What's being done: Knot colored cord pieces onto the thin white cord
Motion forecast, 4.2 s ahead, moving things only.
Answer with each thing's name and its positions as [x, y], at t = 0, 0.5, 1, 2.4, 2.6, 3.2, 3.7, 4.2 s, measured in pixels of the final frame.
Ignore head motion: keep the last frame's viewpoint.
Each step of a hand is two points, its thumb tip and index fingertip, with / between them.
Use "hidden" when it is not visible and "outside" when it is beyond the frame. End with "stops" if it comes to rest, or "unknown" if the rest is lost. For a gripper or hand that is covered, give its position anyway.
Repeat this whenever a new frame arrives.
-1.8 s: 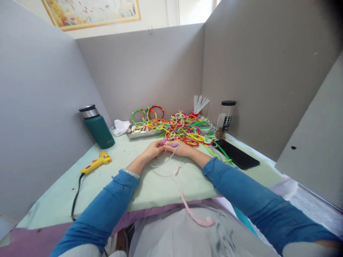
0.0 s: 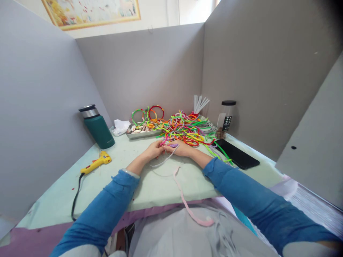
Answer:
thin white cord loop: [163, 165] [164, 165] [164, 165] [164, 166] [164, 167] [165, 170] [165, 171] [165, 173]

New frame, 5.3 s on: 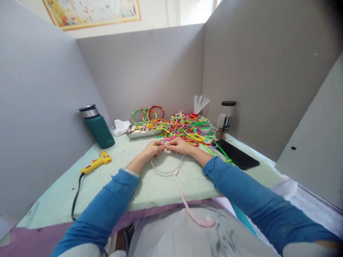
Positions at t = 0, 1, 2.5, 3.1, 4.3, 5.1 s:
left hand: [168, 146]/[164, 149] [167, 145]/[164, 149] [165, 144]/[166, 143] [166, 145]/[168, 144] stops

